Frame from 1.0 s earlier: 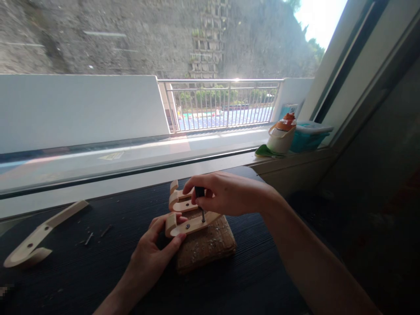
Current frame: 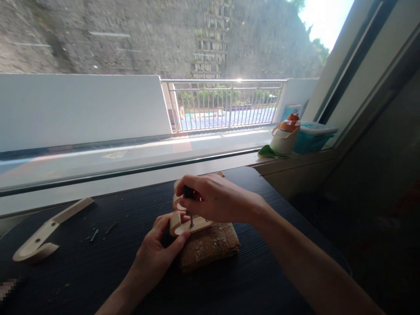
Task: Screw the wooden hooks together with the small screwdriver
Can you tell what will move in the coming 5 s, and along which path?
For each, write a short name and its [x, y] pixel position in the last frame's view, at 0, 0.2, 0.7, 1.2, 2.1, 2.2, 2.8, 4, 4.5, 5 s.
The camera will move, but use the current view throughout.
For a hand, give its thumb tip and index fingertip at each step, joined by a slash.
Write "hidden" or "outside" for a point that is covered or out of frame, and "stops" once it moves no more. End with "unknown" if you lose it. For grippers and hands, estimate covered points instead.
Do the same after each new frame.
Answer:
right hand: [183, 202]/[179, 198] [183, 203]/[180, 199] [186, 200]/[182, 197] [181, 207]/[170, 197] [180, 198]/[181, 197] [180, 196]/[181, 193] [183, 196]/[183, 191] [183, 197]/[180, 193] [186, 192]/[181, 192] [184, 198]/[177, 192]

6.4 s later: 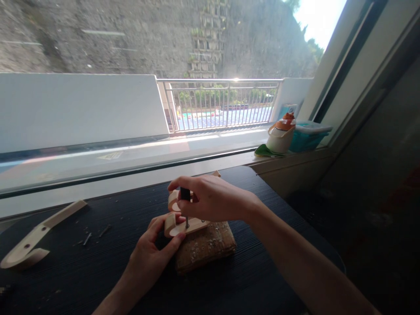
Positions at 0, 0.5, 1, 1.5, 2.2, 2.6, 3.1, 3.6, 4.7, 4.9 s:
right hand: [181, 203]/[170, 192] [178, 196]/[173, 188] [177, 198]/[173, 193] [177, 201]/[169, 197] [175, 201]/[173, 198] [176, 204]/[170, 202] [175, 198]/[175, 195] [177, 198]/[176, 197] [180, 204]/[166, 196] [177, 202]/[174, 193]

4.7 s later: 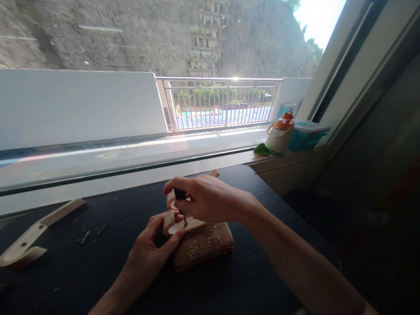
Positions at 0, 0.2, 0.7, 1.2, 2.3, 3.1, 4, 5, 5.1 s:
small black-handled screwdriver: [181, 202] [183, 199] [183, 202] [184, 203] [201, 193] stops
right hand: [179, 202]/[165, 194] [176, 200]/[173, 192] [176, 201]/[170, 193] [182, 203]/[171, 194] [195, 194]/[187, 191] [195, 198]/[190, 197] [188, 192]/[191, 189] stops

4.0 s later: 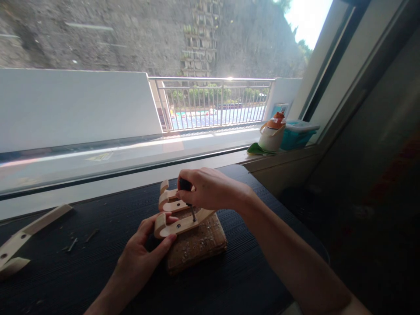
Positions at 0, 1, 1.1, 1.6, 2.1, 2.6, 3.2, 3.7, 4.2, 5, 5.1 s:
right hand: [178, 194]/[183, 191] [177, 192]/[185, 191] [176, 193]/[186, 190] [184, 194]/[185, 192] [183, 197]/[184, 194] [183, 194]/[181, 193] [183, 197]/[181, 193] [184, 198]/[179, 193] [185, 197]/[180, 191] [182, 196]/[174, 193] [183, 194]/[180, 192]

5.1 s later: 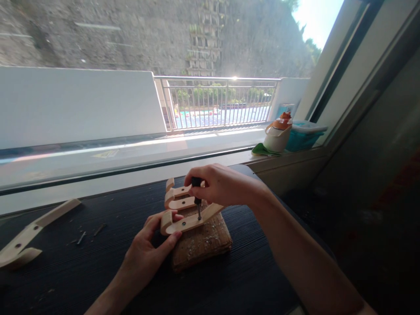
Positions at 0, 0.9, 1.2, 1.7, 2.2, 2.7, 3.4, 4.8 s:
small black-handled screwdriver: [198, 195] [199, 193] [198, 196] [199, 196] [198, 196] [199, 193] [178, 203] [178, 209]
left hand: [179, 230]/[177, 216] [179, 229]/[177, 216] [179, 230]/[177, 217] [179, 229]/[177, 217] [179, 229]/[177, 216] [178, 230]/[177, 216] [176, 230]/[175, 215] [178, 228]/[178, 207]
right hand: [190, 191]/[186, 190] [190, 190]/[198, 187] [192, 196]/[186, 193] [192, 195]/[190, 191] [189, 194]/[190, 192] [191, 192]/[195, 190] [172, 206]/[177, 201] [174, 208]/[170, 204]

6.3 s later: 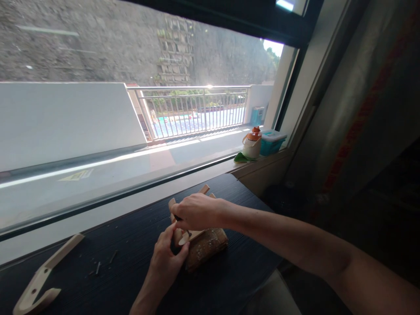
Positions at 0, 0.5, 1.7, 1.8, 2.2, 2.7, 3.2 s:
left hand: [186, 240]/[181, 226] [187, 223]/[178, 207] [193, 216]/[192, 202] [191, 214]/[190, 203] [183, 219]/[175, 214] [182, 218]/[176, 211] [183, 218]/[179, 211]
right hand: [176, 225]/[181, 219] [202, 203]/[200, 200] [215, 216]/[212, 210] stops

